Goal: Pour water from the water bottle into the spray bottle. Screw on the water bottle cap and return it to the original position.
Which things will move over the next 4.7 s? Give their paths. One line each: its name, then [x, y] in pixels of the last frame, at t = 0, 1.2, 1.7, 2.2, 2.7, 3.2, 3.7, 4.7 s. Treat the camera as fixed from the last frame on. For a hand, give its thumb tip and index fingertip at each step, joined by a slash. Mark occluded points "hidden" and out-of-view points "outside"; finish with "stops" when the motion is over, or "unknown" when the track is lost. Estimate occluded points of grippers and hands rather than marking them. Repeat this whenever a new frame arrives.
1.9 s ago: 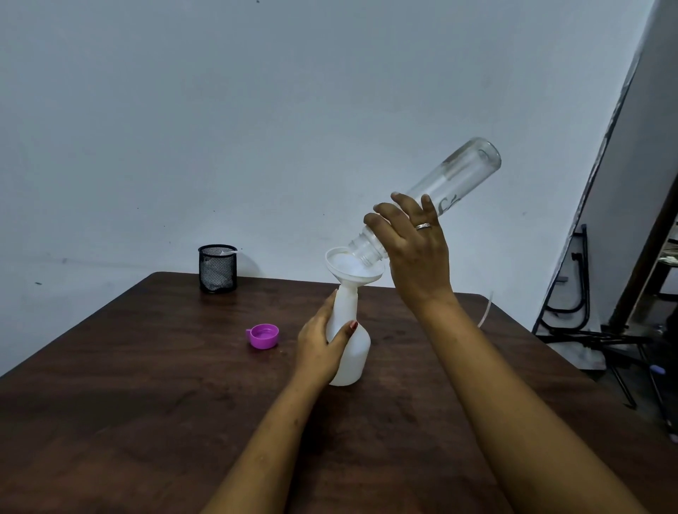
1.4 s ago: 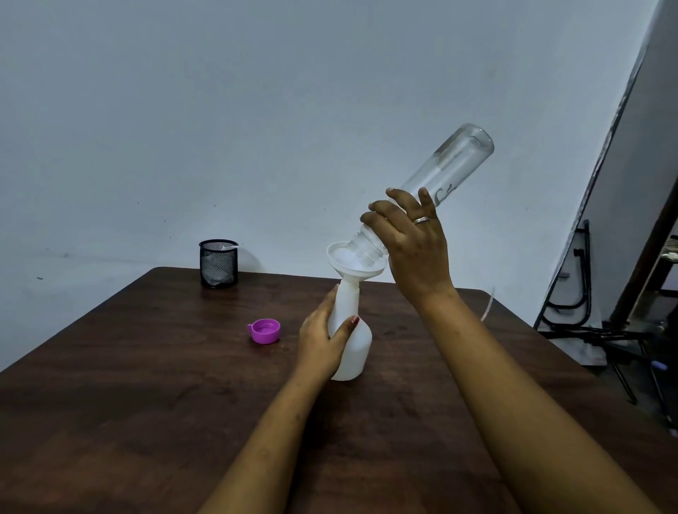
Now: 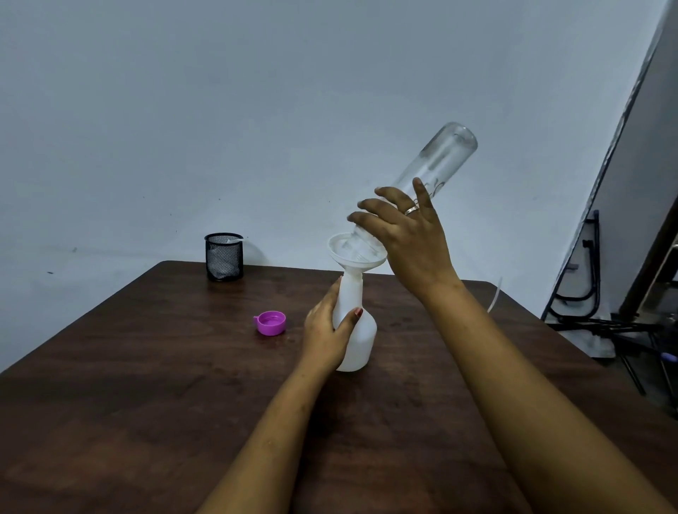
clear water bottle: [414, 189] [359, 342] [226, 314] [184, 289] [187, 283] [199, 284] [200, 291] [196, 295]
purple bottle cap: [271, 323] [271, 323] [271, 323] [263, 322] [270, 241] [253, 230] [254, 238] [250, 239]
left hand: [356, 304]/[337, 276] [313, 294]/[313, 296] [258, 324]/[235, 274] [217, 309]/[183, 266] [225, 307]/[190, 264] [232, 306]/[202, 260] [233, 308]/[208, 257] [228, 307]/[202, 255]
right hand: [391, 224]/[362, 213] [323, 315]/[334, 270] [242, 284]/[243, 266] [253, 332]/[253, 307] [254, 229]/[266, 227] [245, 230]/[263, 229] [251, 252]/[243, 220] [281, 210]/[274, 249]

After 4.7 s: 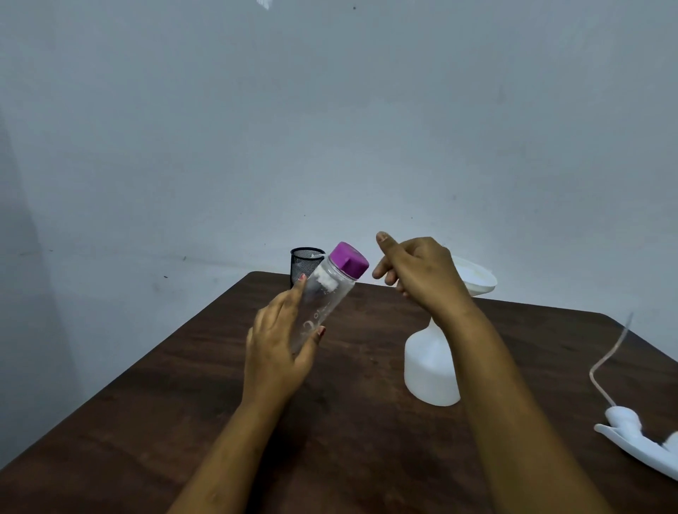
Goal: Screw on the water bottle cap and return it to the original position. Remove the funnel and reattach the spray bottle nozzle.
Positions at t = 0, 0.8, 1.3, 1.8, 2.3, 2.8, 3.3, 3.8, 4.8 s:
clear water bottle: [307, 318] [305, 315] [303, 317] [294, 304] [356, 264] [364, 261] stops
purple bottle cap: [349, 260] [350, 257] [350, 258] [313, 244] [369, 217] stops
white funnel: [474, 278] [474, 278] [474, 278] [474, 278] [474, 278] [474, 278] [474, 278] [474, 278] [457, 271]
white spray bottle: [432, 360] [432, 360] [432, 360] [432, 360] [432, 360] [432, 360] [432, 360] [432, 360] [448, 360]
left hand: [322, 326]/[301, 273] [322, 327]/[305, 278] [312, 331]/[300, 282] [307, 318]/[274, 268] [335, 312]/[332, 269] [327, 305]/[329, 274] [330, 304]/[331, 278] [367, 319]/[349, 300] [478, 353]/[437, 313]
right hand: [380, 231]/[370, 271] [335, 251]/[345, 244] [337, 242]/[363, 279] [298, 274]/[320, 262] [336, 273]/[360, 261] [352, 276]/[373, 261] [338, 277]/[389, 274] [339, 267]/[341, 256] [431, 271]/[452, 244]

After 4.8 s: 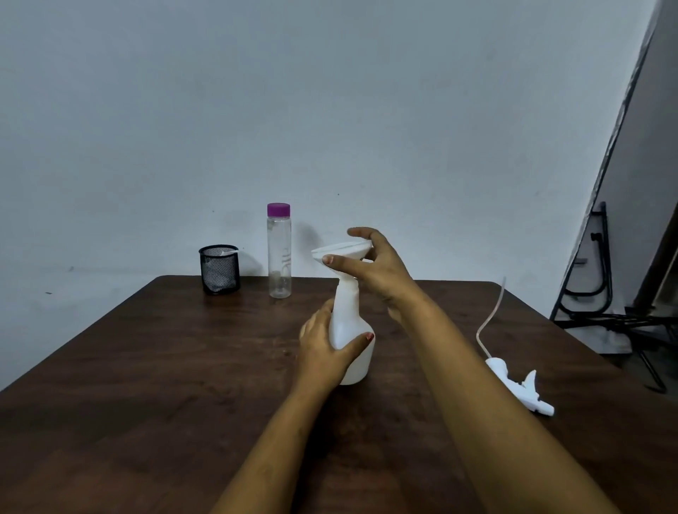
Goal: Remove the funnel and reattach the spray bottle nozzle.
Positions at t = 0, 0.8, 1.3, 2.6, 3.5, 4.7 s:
white funnel: [342, 254] [360, 236] [410, 281] [446, 357] stops
white spray bottle: [350, 340] [351, 337] [352, 333] [377, 343] [375, 343] [371, 348]
white spray nozzle with tube: [521, 390] [521, 390] [521, 390] [487, 378] [476, 337] [455, 216]
left hand: [373, 330]/[340, 297] [376, 352]/[335, 298] [376, 350]/[335, 293] [399, 360]/[364, 304] [397, 353]/[362, 302] [476, 222]/[484, 205]
right hand: [323, 258]/[345, 229] [345, 242]/[371, 221] [393, 303]/[429, 248] [458, 354]/[468, 318] [469, 304]/[466, 293] [420, 244]/[409, 238]

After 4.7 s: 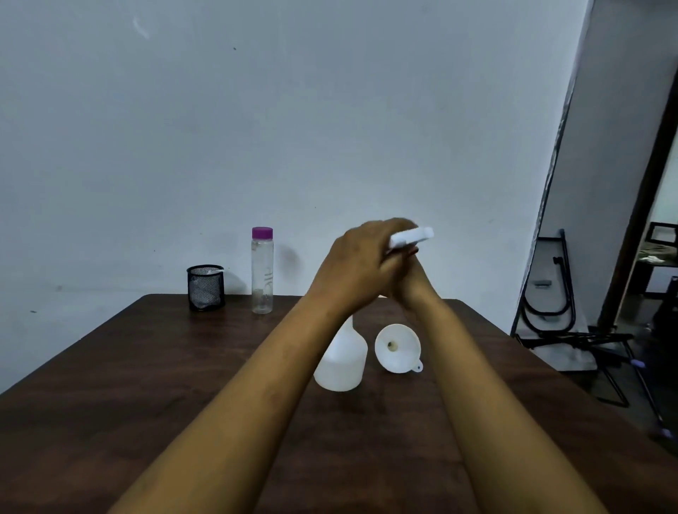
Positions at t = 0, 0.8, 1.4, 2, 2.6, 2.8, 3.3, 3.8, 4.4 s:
white spray nozzle with tube: [406, 238] [454, 191] [437, 209] [441, 228] [376, 255] [371, 252] [364, 247] [353, 247] [346, 262]
left hand: [410, 242]/[418, 229] [328, 298]/[326, 282] [334, 266]/[341, 271] [340, 283]/[339, 285] [343, 286]/[346, 289] [349, 284]/[344, 275] [366, 261]/[369, 239] [356, 260]/[356, 244] [347, 324]/[336, 303]
right hand: [378, 261]/[369, 256] [410, 209]/[399, 211] [395, 215]/[385, 215] [399, 238]/[388, 239] [353, 287]/[344, 300] [348, 282]/[343, 297] [347, 288]/[339, 286] [347, 274]/[349, 230] [340, 268]/[354, 248]

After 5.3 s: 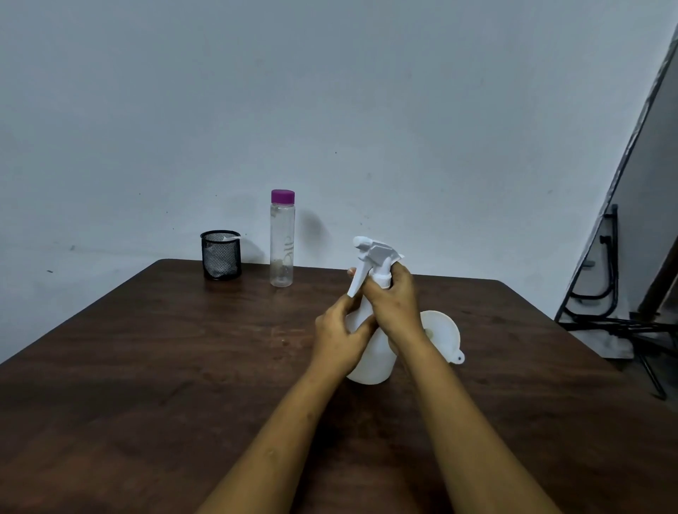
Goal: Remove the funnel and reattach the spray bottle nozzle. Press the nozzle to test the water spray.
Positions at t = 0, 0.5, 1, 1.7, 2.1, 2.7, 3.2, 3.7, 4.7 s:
white funnel: [439, 337] [439, 337] [439, 337] [439, 337] [439, 337] [439, 337] [439, 337] [427, 336] [344, 272]
white spray bottle: [370, 343] [370, 339] [371, 339] [371, 340] [370, 340] [368, 340] [373, 337] [349, 329] [327, 308]
white spray nozzle with tube: [375, 259] [369, 255] [369, 257] [371, 253] [367, 252] [367, 251] [368, 251] [340, 247] [323, 235]
left hand: [375, 311]/[369, 289] [379, 309]/[368, 283] [380, 308]/[367, 285] [379, 312]/[373, 287] [378, 311]/[372, 289] [377, 310]/[366, 287] [396, 340]/[368, 294] [369, 346]/[344, 291] [342, 327]/[318, 279]
right hand: [352, 271]/[358, 269] [368, 283]/[363, 265] [373, 280]/[358, 266] [363, 279]/[367, 266] [370, 272]/[361, 267] [363, 275]/[392, 272] [419, 291]/[428, 282] [423, 289]/[420, 325] [344, 282]/[341, 254]

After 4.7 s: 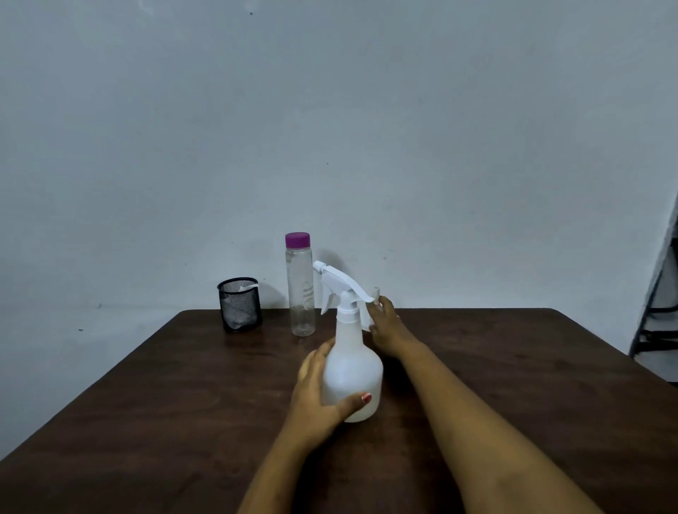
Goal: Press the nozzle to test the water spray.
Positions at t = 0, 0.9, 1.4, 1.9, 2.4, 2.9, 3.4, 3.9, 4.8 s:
white funnel: [371, 316] [367, 332] stops
white spray bottle: [352, 374] [384, 398] outside outside outside outside outside outside [610, 461]
white spray nozzle with tube: [341, 286] [377, 297] outside outside outside outside [652, 439] [663, 424] [584, 311]
left hand: [372, 398]/[339, 337] [404, 429]/[369, 362] [452, 455]/[450, 440] [417, 425]/[413, 425] [420, 428]/[416, 428] [416, 426]/[411, 424] [417, 430]/[414, 429] [423, 432]/[416, 428] [480, 441]/[467, 411]
right hand: [372, 327]/[367, 295] [343, 339]/[344, 309] [655, 417]/[615, 431] [630, 429]/[612, 433] [621, 426]/[624, 461] [618, 424]/[626, 460] [615, 415]/[594, 446] [618, 392]/[604, 432] [572, 278]/[528, 280]

